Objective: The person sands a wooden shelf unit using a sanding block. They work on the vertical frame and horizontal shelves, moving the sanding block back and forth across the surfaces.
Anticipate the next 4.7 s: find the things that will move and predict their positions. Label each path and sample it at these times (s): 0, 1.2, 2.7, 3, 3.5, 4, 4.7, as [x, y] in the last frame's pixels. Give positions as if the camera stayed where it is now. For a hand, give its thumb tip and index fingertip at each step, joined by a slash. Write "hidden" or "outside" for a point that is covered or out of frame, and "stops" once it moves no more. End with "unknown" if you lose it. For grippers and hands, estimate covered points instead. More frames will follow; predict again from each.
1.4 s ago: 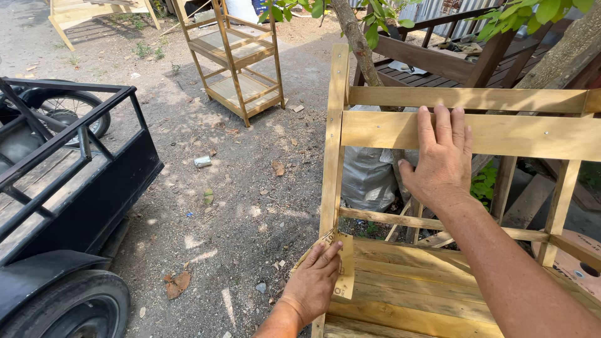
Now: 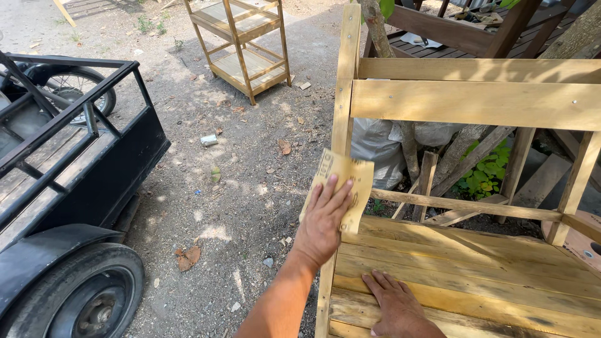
tan sandpaper sheet: [340, 189] [339, 165] [329, 251] [333, 170] [330, 172] [328, 182] [329, 221]
left hand: [333, 215]/[353, 192] [350, 194]/[345, 168] [335, 268]/[334, 238] [344, 200]/[340, 173] [339, 209]/[334, 176] [337, 218]/[332, 184] [341, 252]/[341, 219]

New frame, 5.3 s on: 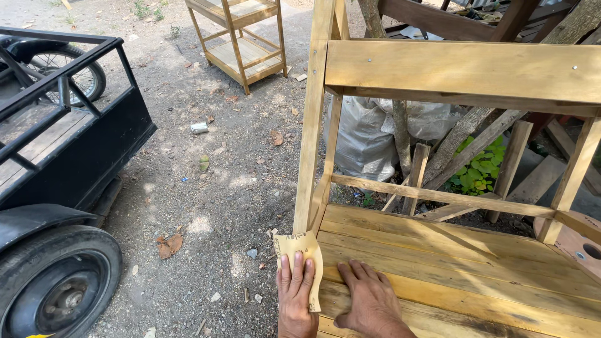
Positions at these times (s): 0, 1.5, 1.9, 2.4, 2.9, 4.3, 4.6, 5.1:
tan sandpaper sheet: [299, 262] [294, 279] [296, 242] [300, 234] [300, 253] [306, 154] [298, 220] [310, 209]
left hand: [314, 280]/[310, 250] [308, 300]/[303, 272] [308, 273]/[301, 246] [309, 266]/[309, 238] [310, 285]/[304, 259] [318, 189]/[315, 164] [313, 244]/[310, 215] [316, 243]/[308, 215]
right hand: [340, 327]/[345, 265] [336, 320]/[343, 262] [339, 321]/[344, 261] [340, 322]/[344, 262] [338, 321]/[344, 262] [334, 323]/[342, 268] [331, 301]/[334, 256] [331, 325]/[338, 268]

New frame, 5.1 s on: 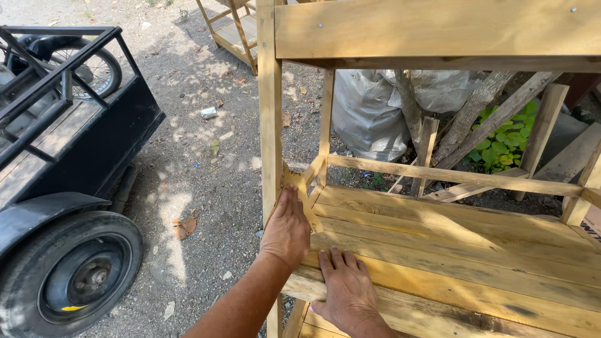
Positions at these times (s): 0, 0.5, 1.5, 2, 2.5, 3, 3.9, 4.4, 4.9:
tan sandpaper sheet: [297, 192] [289, 178] [300, 168] [304, 163] [306, 159] [307, 157] [282, 189] [276, 193] [269, 201]
left hand: [303, 227]/[296, 199] [313, 198]/[310, 191] [316, 185]/[309, 180] [317, 183]/[311, 178] [320, 181]/[317, 178] [318, 179]/[318, 172] [296, 222]/[285, 222] [287, 225]/[276, 224] [285, 236]/[273, 234]
right hand: [316, 309]/[326, 252] [339, 322]/[350, 267] [352, 297]/[366, 269] [386, 223]/[403, 200] [379, 234]/[392, 214] [377, 236]/[388, 215] [371, 235]/[382, 219] [370, 238]/[380, 220] [372, 246]/[378, 238]

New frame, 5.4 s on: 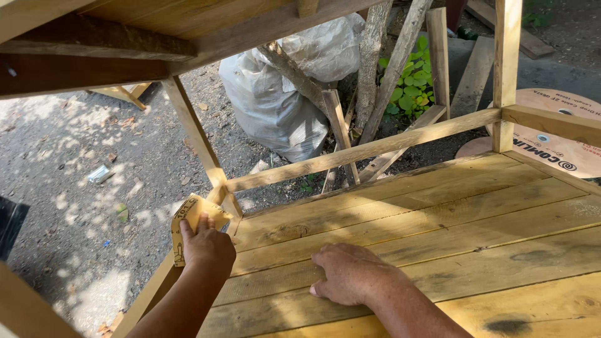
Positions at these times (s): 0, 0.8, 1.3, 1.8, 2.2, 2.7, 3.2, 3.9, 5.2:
tan sandpaper sheet: [197, 222] [212, 194] [307, 164] [289, 165] [248, 175] [250, 175] [286, 162] [290, 161] [424, 126]
left hand: [223, 246]/[218, 241] [232, 226]/[227, 223] [315, 187]/[318, 174] [300, 175]/[303, 171] [255, 190]/[258, 172] [253, 189]/[252, 174] [294, 175]/[298, 161] [295, 175]/[297, 158] [427, 143]/[435, 135]
right hand: [313, 294]/[320, 264] [313, 301]/[319, 269] [321, 288]/[315, 280] [324, 287]/[319, 274] [299, 282]/[309, 239] [316, 251]/[334, 207] [461, 214]/[471, 192] [463, 213]/[464, 198] [488, 207]/[487, 193]

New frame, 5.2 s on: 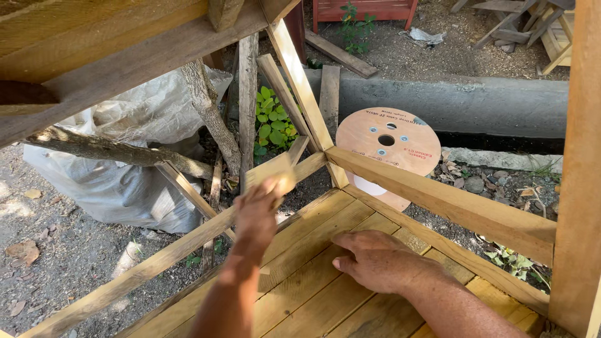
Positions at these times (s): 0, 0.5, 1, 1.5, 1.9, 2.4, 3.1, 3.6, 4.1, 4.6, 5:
tan sandpaper sheet: [269, 179] [282, 170] [163, 244] [280, 170] [189, 232] [225, 207] [173, 239] [185, 225] [161, 256] [288, 170] [282, 182]
left hand: [276, 196]/[284, 184] [290, 197]/[298, 171] [162, 258]/[168, 247] [290, 182]/[296, 165] [182, 258]/[199, 224] [234, 221]/[239, 198] [176, 262]/[180, 243] [191, 252]/[200, 230] [179, 279]/[187, 247] [277, 199]/[309, 174] [277, 209]/[304, 184]
right hand: [334, 261]/[336, 238] [336, 249]/[338, 231] [339, 258]/[339, 239] [335, 258]/[336, 237] [338, 259]/[339, 241] [309, 275]/[315, 248] [266, 291]/[269, 253] [273, 272]/[276, 249] [316, 248]/[320, 228] [322, 229]/[328, 223] [321, 228]/[331, 228]

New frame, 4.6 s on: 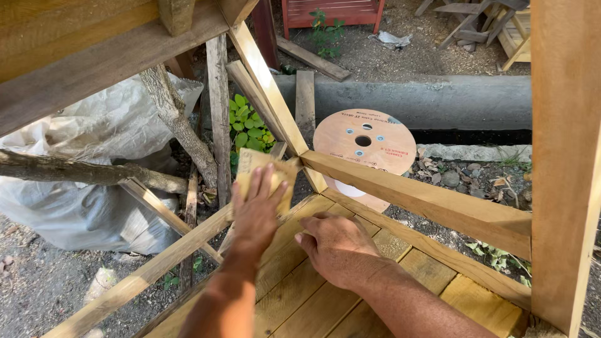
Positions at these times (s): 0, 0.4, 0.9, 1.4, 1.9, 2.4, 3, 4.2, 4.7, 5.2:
tan sandpaper sheet: [264, 178] [259, 191] [219, 220] [249, 196] [237, 207] [201, 238] [170, 254] [211, 223] [240, 204] [161, 260]
left hand: [254, 209]/[286, 181] [255, 219]/[282, 192] [228, 244]/[250, 213] [241, 228]/[267, 199] [240, 235]/[264, 205] [217, 264]/[233, 230] [172, 276]/[203, 255] [216, 247]/[243, 218] [240, 232]/[262, 207] [183, 278]/[196, 258]
right hand: [301, 237]/[307, 231] [300, 236]/[311, 235] [298, 239]/[311, 244] [304, 238]/[316, 241] [299, 241]/[312, 246] [297, 243]/[308, 244] [305, 240]/[319, 242] [303, 257]/[314, 250] [305, 260]/[312, 250] [310, 263]/[318, 251]

